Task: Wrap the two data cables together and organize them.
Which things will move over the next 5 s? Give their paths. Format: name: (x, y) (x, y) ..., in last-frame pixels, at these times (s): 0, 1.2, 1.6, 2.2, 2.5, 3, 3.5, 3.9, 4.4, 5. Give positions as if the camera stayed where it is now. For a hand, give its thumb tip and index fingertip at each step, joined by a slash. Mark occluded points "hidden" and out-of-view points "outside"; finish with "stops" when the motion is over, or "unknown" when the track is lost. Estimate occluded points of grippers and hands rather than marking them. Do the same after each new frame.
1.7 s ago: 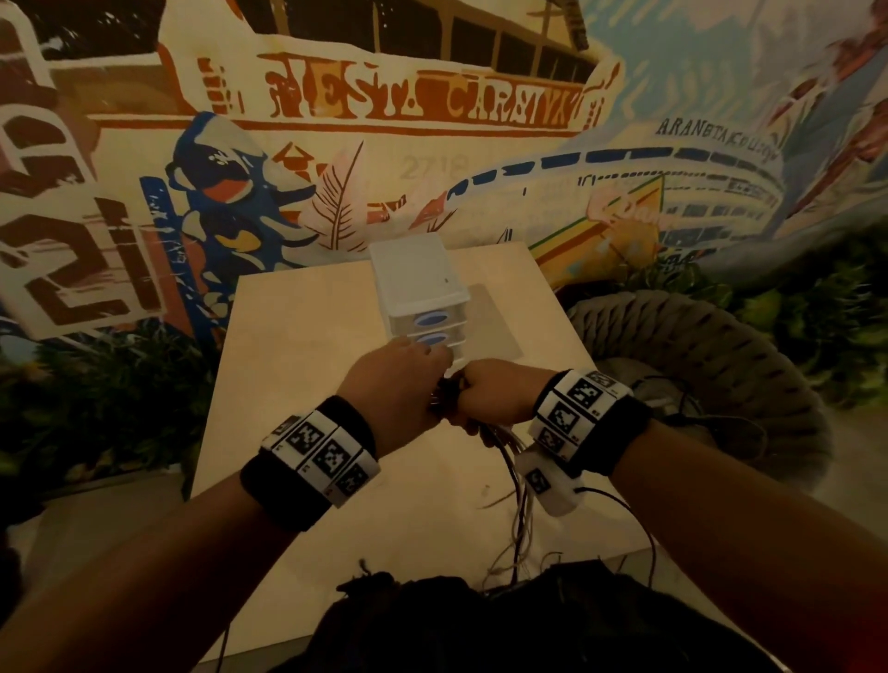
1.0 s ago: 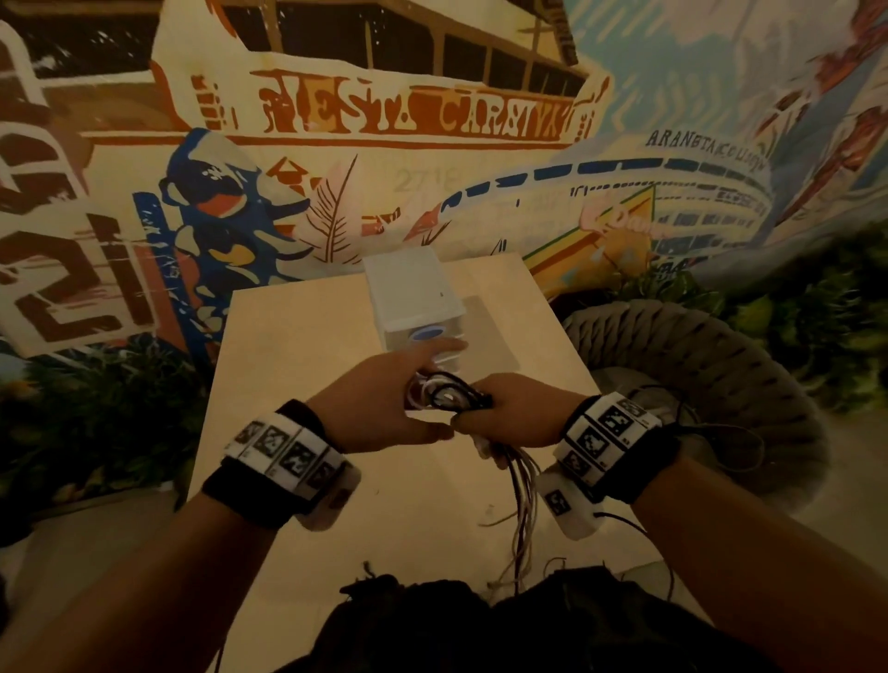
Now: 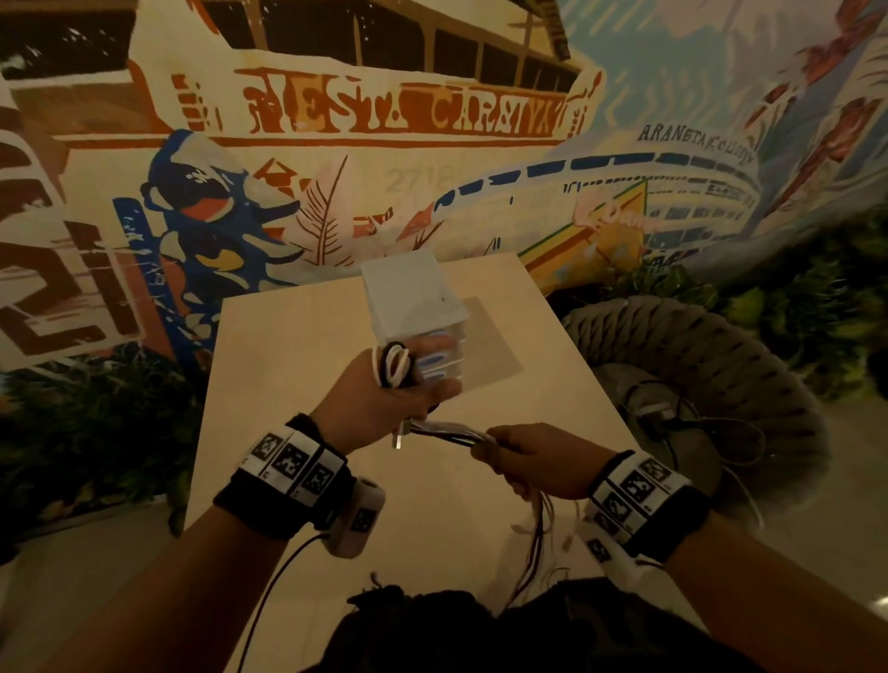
bundle of black and white data cables: (402, 389) (457, 422) (449, 432) (451, 432) (462, 378) (439, 370) (396, 350) (429, 390) (464, 437) (473, 432)
left hand: (453, 378)/(455, 354) (435, 430)/(424, 430) (438, 430)/(427, 431) (439, 437)/(435, 430) (470, 435)/(445, 305) (490, 369)/(500, 366) (443, 335)/(432, 363) (435, 396)/(461, 377) (460, 442)/(466, 435) (474, 450)/(449, 442)
right hand: (471, 447)/(494, 471) (442, 457)/(462, 438) (443, 452)/(461, 456) (448, 449)/(472, 455) (473, 410)/(503, 415) (430, 410)/(443, 423) (484, 411)/(505, 450) (480, 413)/(488, 454) (481, 399)/(493, 441) (457, 460)/(460, 432)

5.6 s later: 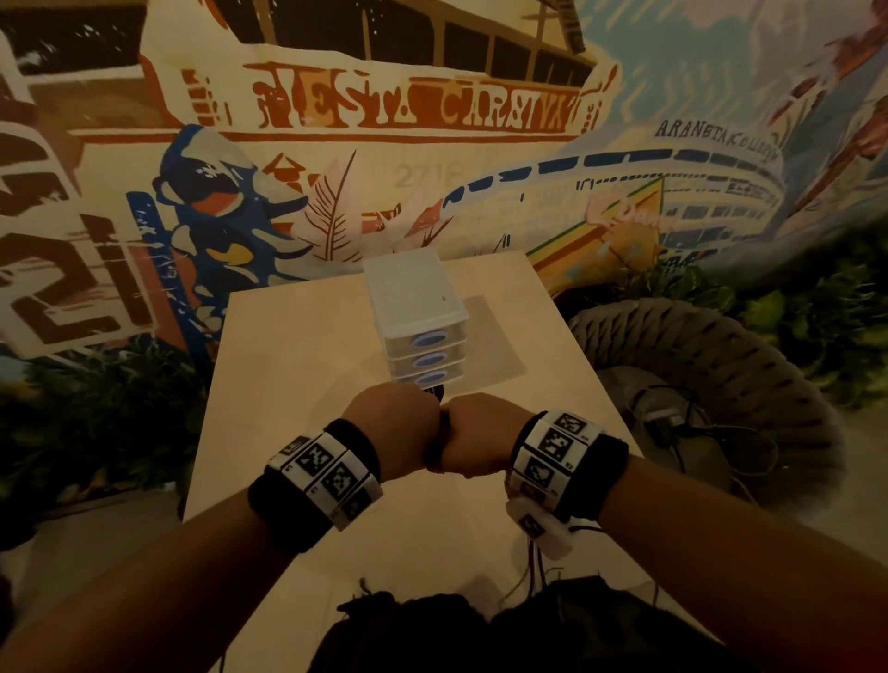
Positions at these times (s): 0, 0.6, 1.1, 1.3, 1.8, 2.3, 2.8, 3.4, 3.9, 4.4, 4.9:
bundle of black and white data cables: (440, 437) (446, 446) (456, 379) (431, 371) (388, 368) (434, 418) (448, 440) (440, 440) (435, 456) (436, 387) (394, 374)
left hand: (424, 431)/(410, 439) (443, 461)/(420, 453) (462, 429)/(465, 342) (488, 374)/(508, 366) (447, 371)/(424, 400) (449, 427)/(455, 429) (431, 442)/(437, 431) (425, 449)/(423, 452) (424, 458)/(415, 459) (447, 430)/(455, 398) (437, 365)/(445, 386)
right hand: (430, 461)/(447, 465) (449, 475)/(459, 487) (450, 424)/(450, 431) (422, 430)/(421, 440) (442, 434)/(457, 462) (444, 429)/(458, 461) (450, 413)/(445, 448) (430, 474)/(446, 472) (428, 475)/(455, 481) (444, 430)/(442, 438) (414, 465)/(426, 478)

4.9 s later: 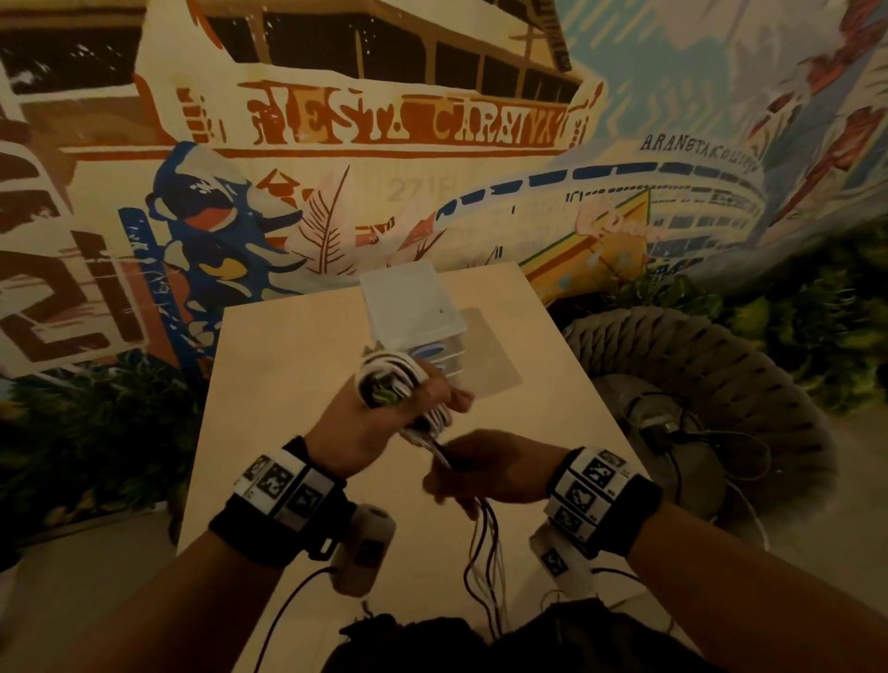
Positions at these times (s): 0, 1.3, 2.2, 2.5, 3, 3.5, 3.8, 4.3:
bundle of black and white data cables: (398, 389) (453, 451) (446, 432) (449, 381) (393, 371) (407, 400) (429, 431) (448, 437)
left hand: (441, 380)/(450, 400) (444, 455)/(440, 436) (449, 463)/(460, 383) (451, 425)/(455, 371) (434, 359)/(448, 372) (436, 404)/(430, 414) (437, 436)/(439, 433) (440, 443)/(431, 440)
right hand: (420, 480)/(430, 492) (442, 383)/(469, 467) (446, 458)/(463, 465) (448, 422)/(450, 432) (413, 460)/(407, 441) (462, 422)/(456, 457) (466, 393)/(453, 453) (426, 456)/(450, 463)

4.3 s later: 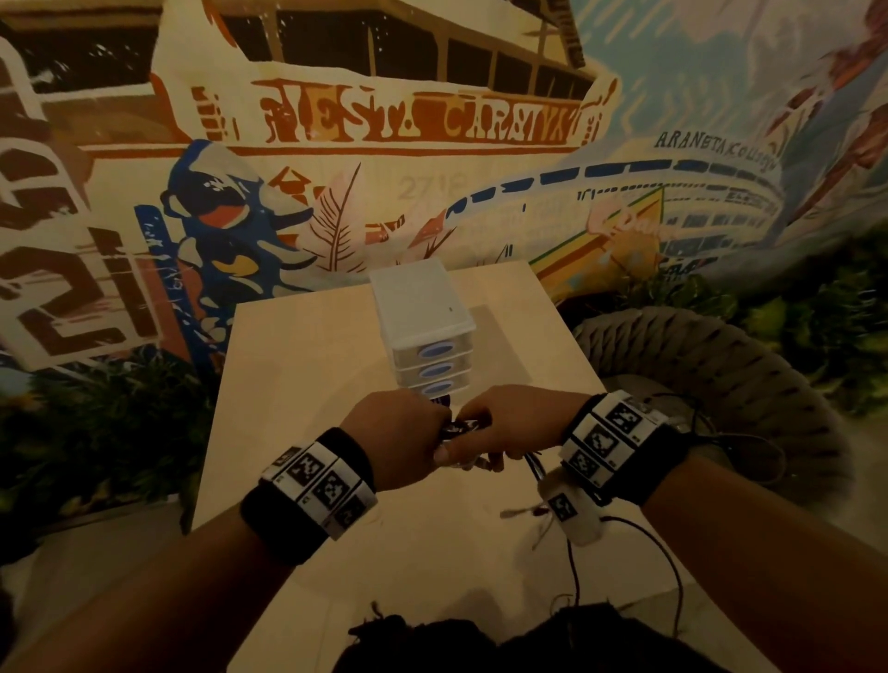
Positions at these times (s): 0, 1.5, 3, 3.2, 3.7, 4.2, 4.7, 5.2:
bundle of black and white data cables: (457, 436) (421, 387) (457, 453) (464, 442) (453, 462) (448, 414) (434, 409) (405, 389)
left hand: (449, 442)/(439, 439) (463, 388)/(477, 387) (454, 451)/(435, 443) (442, 447)/(420, 447) (432, 454)/(423, 462) (469, 446)/(466, 395) (462, 418)/(470, 414) (442, 378)/(448, 413)
right hand: (435, 455)/(458, 462) (434, 469)/(427, 457) (437, 434)/(465, 466) (442, 480)/(448, 459) (437, 485)/(465, 479) (450, 445)/(458, 450) (428, 440)/(428, 439) (429, 468)/(419, 462)

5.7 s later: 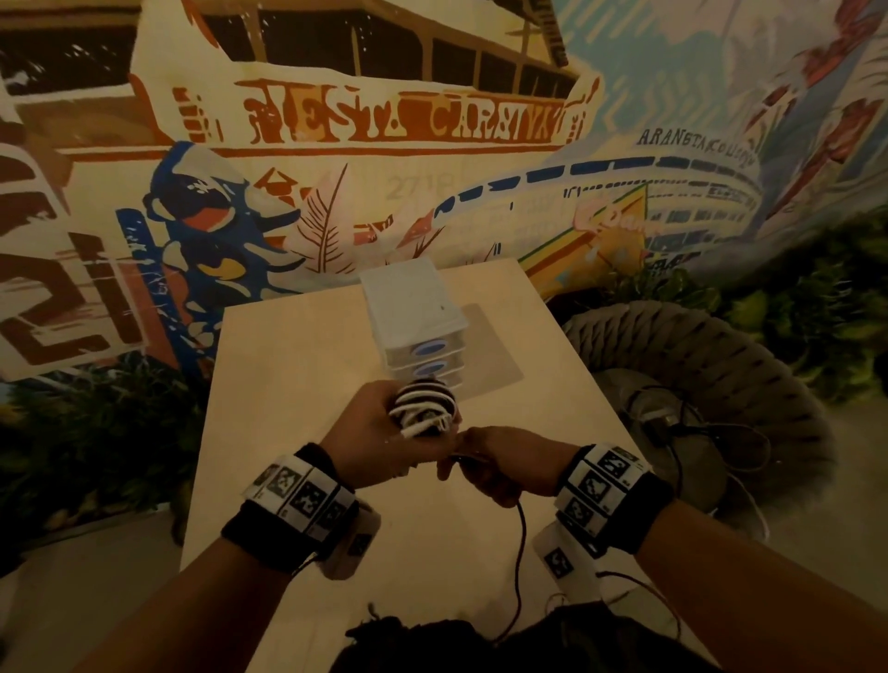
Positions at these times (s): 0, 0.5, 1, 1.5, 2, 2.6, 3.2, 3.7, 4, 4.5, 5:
bundle of black and white data cables: (423, 411) (465, 448) (463, 451) (458, 446) (445, 398) (418, 376) (438, 416) (465, 448) (465, 455) (460, 464) (460, 450)
left hand: (448, 429)/(449, 435) (455, 460)/(461, 424) (450, 462)/(435, 462) (461, 466)/(470, 386) (489, 411)/(499, 400) (457, 382)/(455, 379) (444, 434)/(438, 419) (457, 440)/(442, 432) (456, 457)/(442, 457) (447, 466)/(433, 476) (462, 470)/(462, 410)
right hand: (450, 445)/(443, 478) (472, 433)/(456, 446) (448, 490)/(461, 485) (458, 469)/(481, 475) (440, 437)/(423, 421) (442, 460)/(430, 468) (468, 422)/(457, 460) (443, 449)/(455, 464) (459, 487)/(464, 473) (456, 500)/(463, 500) (468, 484)/(474, 483)

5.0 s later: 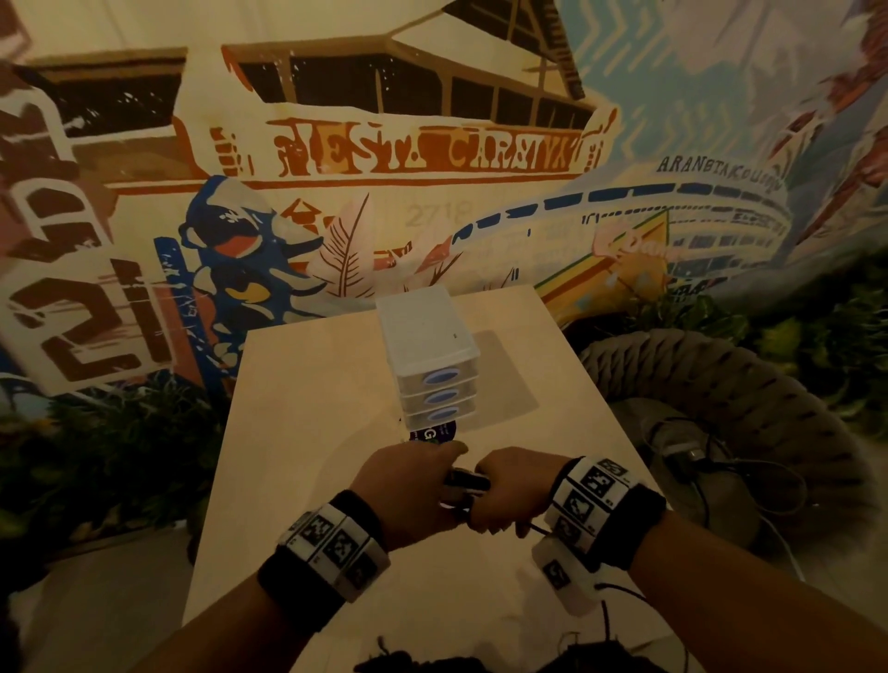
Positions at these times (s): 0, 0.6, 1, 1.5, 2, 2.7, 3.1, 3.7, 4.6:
bundle of black and white data cables: (466, 486) (444, 431) (429, 433) (437, 432) (437, 446) (457, 489) (459, 500) (460, 458) (415, 422)
left hand: (467, 506)/(469, 443) (460, 458)/(466, 437) (466, 433)/(467, 438) (477, 451)/(470, 450) (463, 460)/(463, 454) (452, 508)/(455, 484) (447, 509)/(436, 507) (461, 498)/(453, 399) (459, 423)/(460, 422)
right hand: (473, 521)/(480, 520) (442, 475)/(439, 478) (425, 483)/(425, 489) (422, 491)/(424, 494) (452, 468)/(441, 489) (474, 445)/(458, 493) (439, 545)/(450, 535) (468, 494)/(472, 499) (430, 489)/(428, 493)

